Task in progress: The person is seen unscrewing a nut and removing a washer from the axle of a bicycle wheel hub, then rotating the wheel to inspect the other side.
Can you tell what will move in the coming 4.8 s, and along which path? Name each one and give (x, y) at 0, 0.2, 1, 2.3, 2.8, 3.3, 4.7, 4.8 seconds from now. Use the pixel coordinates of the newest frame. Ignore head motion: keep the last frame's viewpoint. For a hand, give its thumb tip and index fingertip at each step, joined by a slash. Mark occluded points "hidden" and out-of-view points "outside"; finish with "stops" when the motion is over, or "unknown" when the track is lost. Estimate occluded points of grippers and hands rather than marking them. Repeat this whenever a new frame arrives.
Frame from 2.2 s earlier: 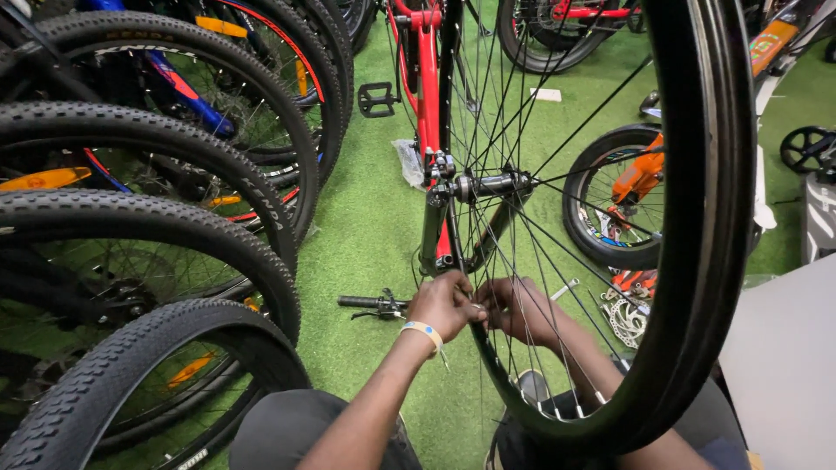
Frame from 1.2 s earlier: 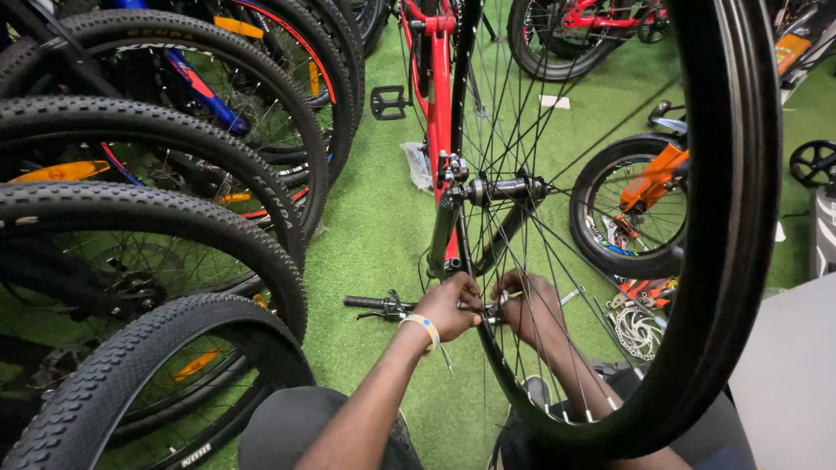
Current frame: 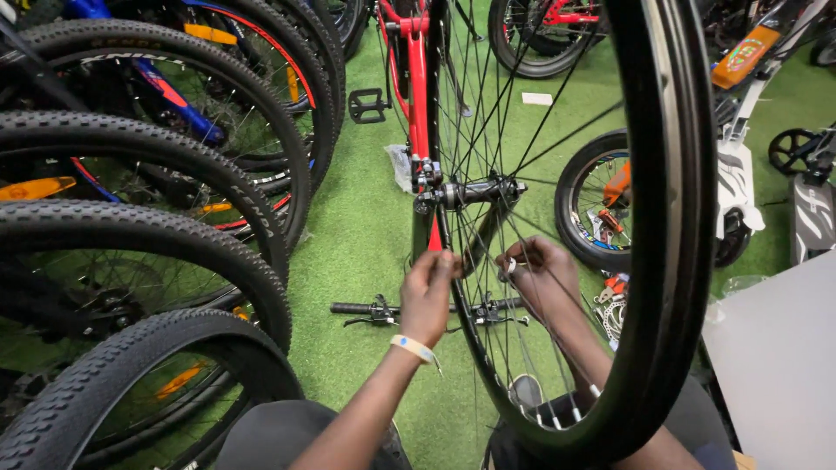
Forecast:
left hand: (448, 256)/(459, 260) (476, 281)/(461, 250) (464, 271)/(462, 255) (454, 271)/(452, 234) (466, 265)/(452, 235) (472, 272)/(471, 260) (478, 304)/(473, 286) (478, 305)/(472, 285)
right hand: (500, 265)/(503, 257) (505, 266)/(505, 249) (469, 270)/(465, 256) (478, 269)/(487, 266) (512, 260)/(509, 253) (510, 254)/(506, 256) (481, 306)/(474, 296) (474, 310)/(472, 298)

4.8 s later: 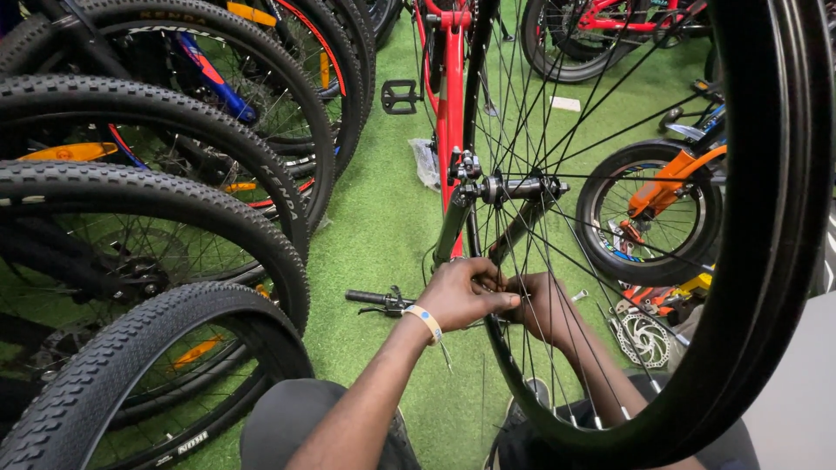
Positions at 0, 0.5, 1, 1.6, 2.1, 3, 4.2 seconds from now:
left hand: (511, 303)/(504, 283) (512, 305)/(505, 286) (514, 309)/(506, 288) (513, 304)/(505, 287) (505, 286)/(500, 268) (514, 283)/(504, 265) (512, 270)/(505, 284)
right hand: (500, 309)/(497, 297) (507, 313)/(502, 307) (515, 317)/(505, 318) (525, 299)/(515, 294) (626, 246)/(630, 226) (616, 235)/(615, 214) (516, 292)/(508, 291)

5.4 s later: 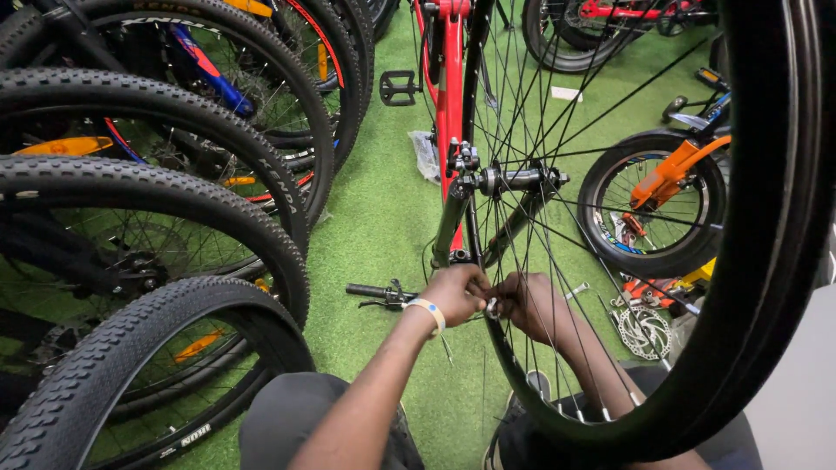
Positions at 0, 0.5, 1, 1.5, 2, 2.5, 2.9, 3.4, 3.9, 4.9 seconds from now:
left hand: (485, 307)/(487, 291) (484, 303)/(492, 298) (488, 317)/(488, 313) (490, 327)/(489, 320) (501, 325)/(500, 326) (495, 303)/(486, 305) (504, 316)/(488, 302) (494, 317)/(481, 300) (497, 310)/(480, 289) (495, 297)/(491, 292)
right hand: (498, 307)/(494, 305) (501, 312)/(501, 314) (504, 310)/(503, 313) (505, 314)/(499, 316) (507, 311)/(502, 313) (502, 308)/(500, 303) (505, 303)/(496, 306) (500, 307)/(495, 304) (486, 295)/(483, 287) (502, 318)/(496, 313)

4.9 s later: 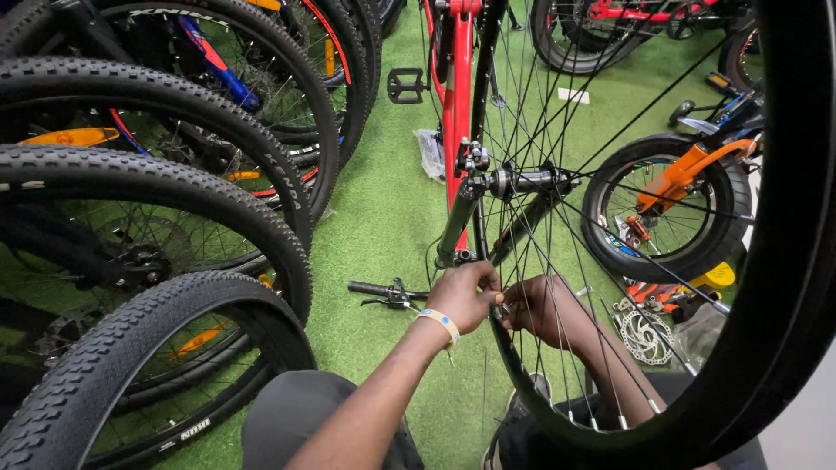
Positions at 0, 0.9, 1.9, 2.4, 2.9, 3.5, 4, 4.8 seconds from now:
silver ring-shaped spoke wrench: (500, 311) (499, 310) (521, 288) (533, 276) hidden hidden hidden hidden
left hand: (500, 297)/(497, 292) (499, 327)/(495, 328) (505, 309)/(491, 296) (511, 257)/(508, 261) (513, 258)/(512, 256) (505, 266)/(504, 253) (512, 249)/(506, 239) (503, 257)/(499, 246)
right hand: (507, 319)/(502, 313) (508, 305)/(501, 306) (505, 303)/(499, 303) (534, 278)/(528, 272) (552, 251)/(524, 252) (512, 272)/(510, 267) (535, 244)/(533, 269) (510, 259)/(507, 257)

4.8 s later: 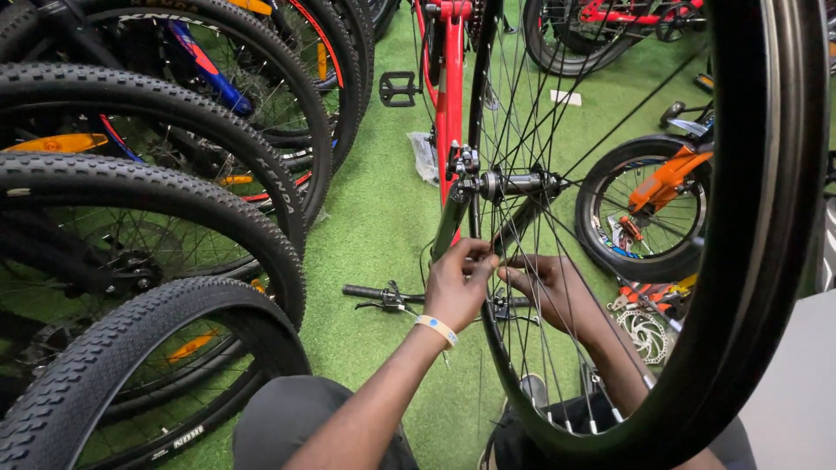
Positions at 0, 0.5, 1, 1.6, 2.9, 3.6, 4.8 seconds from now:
black spoked bicycle wheel without tire: (532, 184) (534, 186) (530, 185) (533, 186) (533, 184) (521, 184) (501, 190)
left hand: (493, 259)/(490, 248) (506, 298)/(504, 274) (511, 283)/(501, 281) (518, 318)/(510, 301) (515, 310)/(501, 295) (509, 287)/(501, 263) (499, 287)/(498, 262)
right hand: (500, 262)/(498, 259) (500, 260)/(497, 262) (537, 246)/(540, 269) (506, 309)/(509, 296) (515, 306)/(520, 291) (594, 271)/(590, 252) (588, 261)/(584, 252)

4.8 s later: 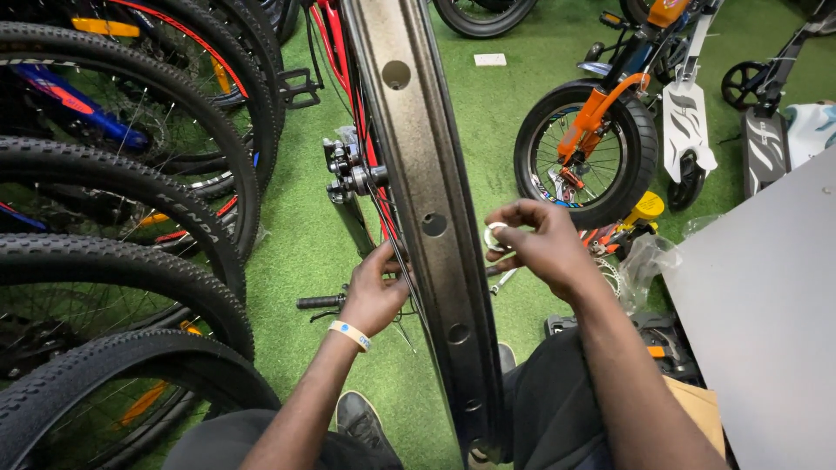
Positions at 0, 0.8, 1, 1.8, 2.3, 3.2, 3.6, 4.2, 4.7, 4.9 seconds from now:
black spoked bicycle wheel without tire: (398, 176) (402, 175) (403, 174) (404, 174) (405, 172) (407, 171) (416, 168) (425, 159) stops
silver ring-shaped spoke wrench: (496, 236) (496, 216) (495, 215) (492, 214) (514, 208) (475, 241) (462, 252) hidden hidden hidden
left hand: (418, 274)/(413, 249) (421, 278)/(414, 251) (420, 278)/(415, 251) (422, 279)/(414, 250) (426, 279)/(415, 254) (426, 278)/(415, 255) (421, 277)/(416, 254) (423, 284)/(414, 263) (420, 286)/(416, 270) (428, 292)/(424, 272)
right hand: (491, 231)/(489, 221) (502, 233)/(488, 197) (504, 235)/(488, 196) (497, 218)/(488, 194) (506, 206)/(506, 191) (498, 226)/(489, 201) (471, 242)/(465, 238) (433, 275)/(438, 264) (437, 277)/(436, 272) (433, 286)/(434, 274)

